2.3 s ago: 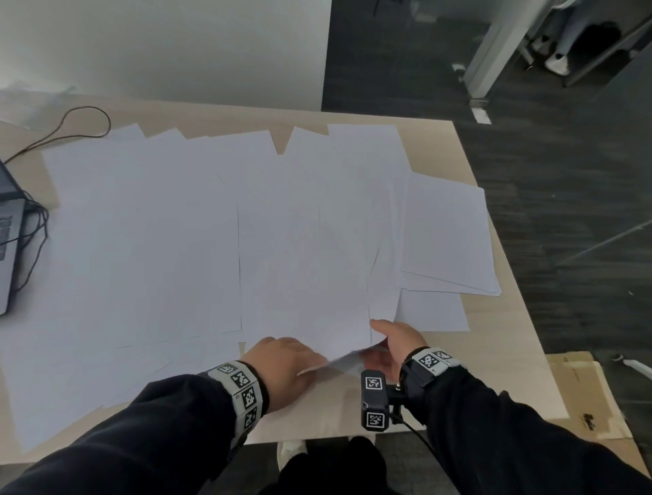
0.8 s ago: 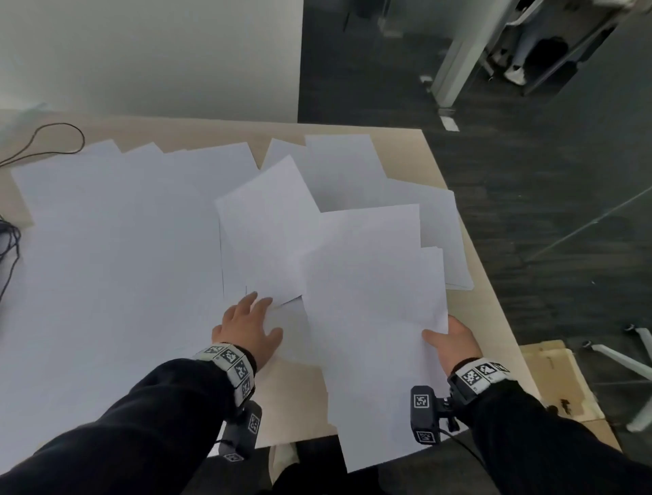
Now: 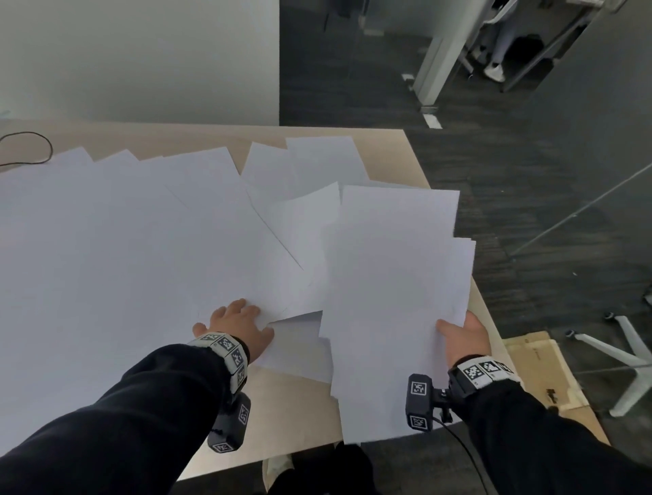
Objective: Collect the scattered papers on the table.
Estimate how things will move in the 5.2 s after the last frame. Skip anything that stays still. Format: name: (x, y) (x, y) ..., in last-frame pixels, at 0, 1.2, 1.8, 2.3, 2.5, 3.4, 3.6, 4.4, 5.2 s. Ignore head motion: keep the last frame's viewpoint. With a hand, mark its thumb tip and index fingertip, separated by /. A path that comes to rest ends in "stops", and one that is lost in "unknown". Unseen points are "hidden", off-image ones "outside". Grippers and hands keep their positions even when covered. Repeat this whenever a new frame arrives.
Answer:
stack of white paper sheets: (395, 306) (344, 211) (342, 269) (339, 267) (344, 274) (407, 229) (408, 237) (429, 236) (428, 172)
left hand: (268, 324)/(257, 305) (273, 263)/(267, 240) (298, 274)/(290, 250) (292, 281)/(291, 272) (289, 285)/(291, 279) (376, 241)/(374, 241) (373, 244)/(368, 242) (395, 248)/(374, 223) (401, 179)/(395, 175)
right hand: (444, 323)/(441, 311) (371, 283)/(374, 274) (366, 287)/(371, 271) (362, 296)/(367, 289) (370, 292)/(372, 288) (440, 246)/(438, 242) (440, 250)/(443, 252) (468, 244)/(461, 240) (463, 208)/(462, 193)

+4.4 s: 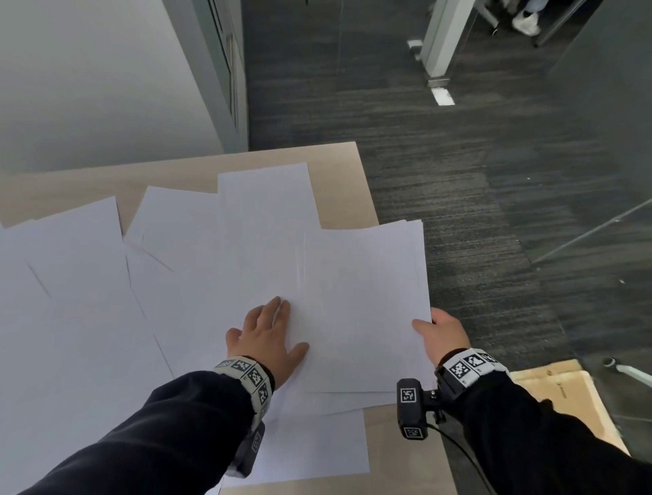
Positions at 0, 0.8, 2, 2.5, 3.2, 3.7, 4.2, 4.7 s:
stack of white paper sheets: (365, 308) (321, 253) (349, 348) (346, 358) (287, 371) stops
fanned bunch of white sheets: (267, 216) (267, 216) (267, 216) (267, 216) (267, 216) (261, 209) (292, 165) (300, 237)
left hand: (305, 338)/(284, 297) (266, 274)/(266, 260) (318, 359)/(304, 357) (282, 385)/(258, 316) (230, 372)/(213, 315) (199, 345)/(179, 284) (196, 344)/(173, 291) (188, 387)/(155, 329)
right hand: (418, 322)/(410, 314) (388, 292)/(382, 274) (403, 343)/(396, 327) (399, 346)/(404, 342) (277, 266)/(289, 243) (266, 241)/(289, 237) (294, 211)/(296, 210) (303, 279)/(303, 275)

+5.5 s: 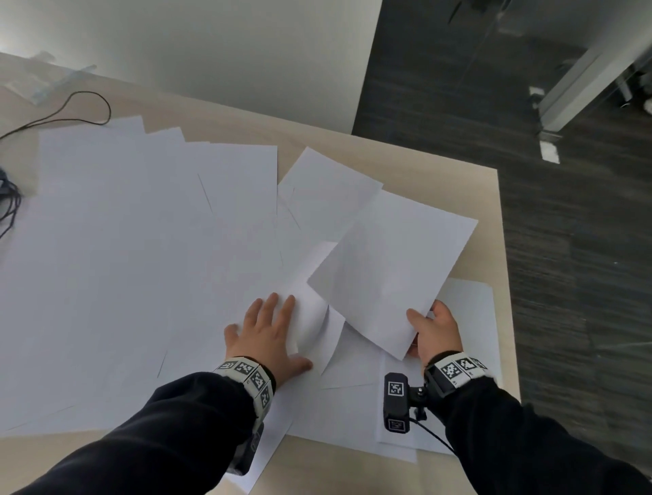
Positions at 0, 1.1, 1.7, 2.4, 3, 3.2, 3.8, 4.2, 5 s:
fanned bunch of white sheets: (392, 267) (340, 302) (340, 304) (438, 286) (340, 315) (360, 312) (424, 295) (426, 291) (403, 291)
left hand: (312, 358)/(289, 293) (338, 365)/(333, 313) (341, 409)/(362, 349) (293, 354)/(270, 307) (369, 316)/(336, 287) (346, 322)/(326, 285) (324, 363)/(304, 300) (328, 382)/(312, 306) (344, 326)/(326, 292)
right hand: (407, 311)/(409, 302) (368, 326)/(365, 330) (364, 327)/(364, 332) (457, 319)/(454, 317) (364, 335)/(363, 325) (405, 339)/(397, 332) (465, 334)/(459, 329) (463, 327)/(455, 321) (433, 326)/(427, 317)

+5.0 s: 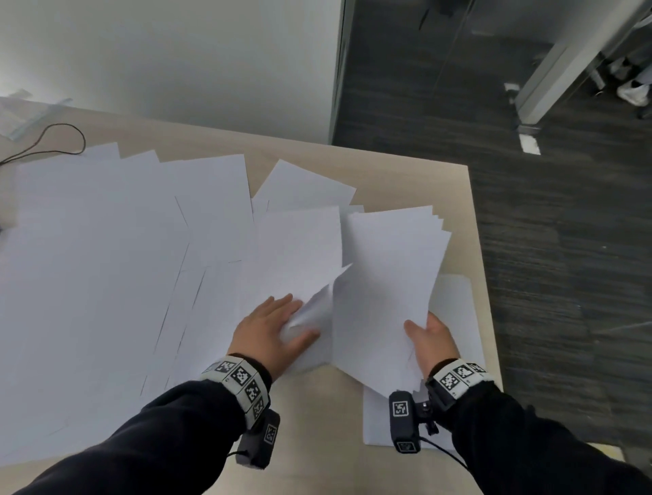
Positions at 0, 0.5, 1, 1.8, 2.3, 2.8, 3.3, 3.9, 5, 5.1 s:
fanned bunch of white sheets: (385, 291) (351, 331) (377, 299) (356, 347) (436, 298) (422, 292) (432, 294) (375, 305) (396, 270) (396, 268)
white paper sheet: (316, 235) (316, 235) (316, 235) (316, 235) (316, 235) (319, 263) (321, 262) (364, 278) hidden hidden
left hand: (315, 329)/(301, 298) (324, 407)/(346, 354) (288, 316)/(279, 326) (314, 315)/(309, 322) (330, 344)/(319, 300) (332, 337)/(298, 284) (309, 314)/(296, 277) (367, 343)/(351, 303) (311, 261)/(276, 217) (310, 260)/(274, 217)
right hand: (408, 322)/(402, 314) (377, 331)/(376, 328) (413, 325)/(413, 321) (389, 353)/(384, 342) (465, 327)/(463, 315) (451, 320)/(446, 310) (459, 324)/(455, 314) (412, 302)/(404, 308) (425, 295)/(420, 292) (425, 293)/(419, 290)

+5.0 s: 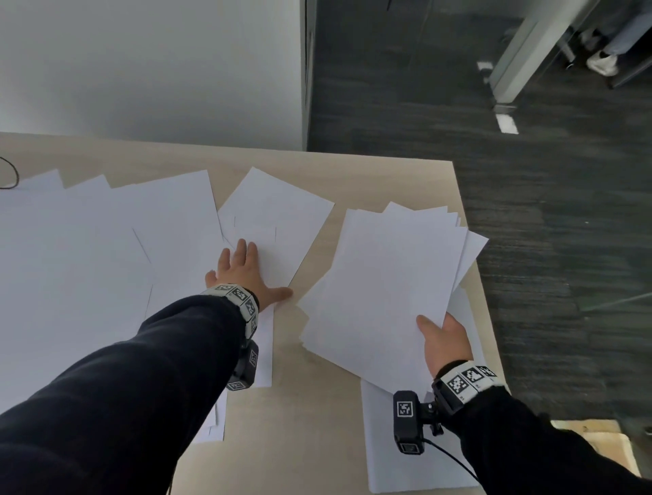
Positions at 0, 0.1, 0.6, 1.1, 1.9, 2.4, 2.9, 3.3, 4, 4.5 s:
fanned bunch of white sheets: (387, 291) (387, 288) (387, 285) (390, 284) (360, 323) (362, 352) (346, 355) (346, 359) (327, 379) (315, 405)
white paper sheet: (277, 223) (277, 223) (274, 223) (284, 227) (387, 301) (349, 316) hidden hidden hidden hidden
left hand: (294, 289)/(250, 242) (292, 288)/(248, 242) (284, 282)/(255, 250) (287, 270)/(285, 268) (351, 345)/(340, 349) (342, 307)/(335, 316) (304, 350)/(283, 317) (319, 381)/(299, 338) (188, 470)/(139, 408) (101, 491)/(35, 439)
right hand: (422, 316)/(416, 313) (421, 314)/(415, 312) (418, 309)/(413, 308) (414, 308)/(410, 303) (389, 334)/(389, 353) (404, 363)/(395, 369) (387, 350)/(381, 359) (382, 364)/(375, 357) (372, 393)/(366, 388) (351, 448)/(352, 441)

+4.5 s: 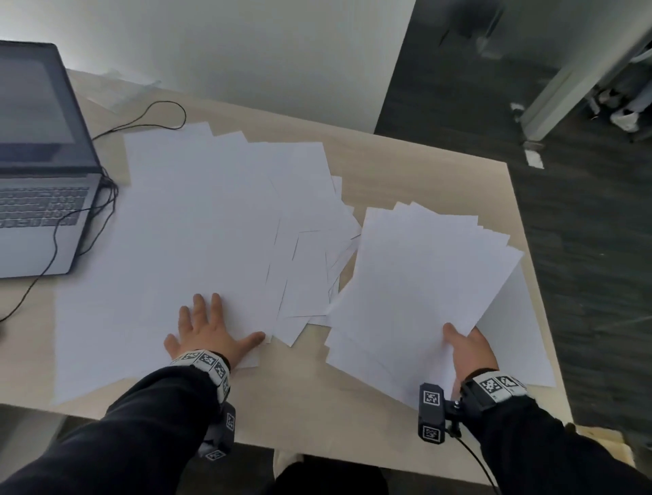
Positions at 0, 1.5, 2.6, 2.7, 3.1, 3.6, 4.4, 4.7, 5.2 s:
fanned bunch of white sheets: (420, 296) (372, 306) (377, 307) (378, 307) (373, 304) (375, 305) (391, 329) (404, 332) (408, 340)
few overlapping white sheets: hidden (245, 265) (240, 264) (241, 263) (239, 256) (251, 266) (339, 315) (383, 318) hidden
left hand: (264, 329)/(215, 290) (267, 315)/(229, 279) (263, 315)/(234, 284) (258, 313)/(232, 285) (226, 324)/(228, 282) (242, 307)/(249, 299) (385, 368)/(385, 359) (427, 377)/(428, 370) (389, 351)/(359, 313)
right hand: (449, 324)/(447, 322) (407, 325)/(403, 323) (410, 328)/(407, 325) (410, 327)/(407, 326) (405, 323)/(401, 320) (407, 322)/(403, 320) (427, 338)/(421, 328) (455, 317)/(440, 331) (456, 354)/(452, 352)

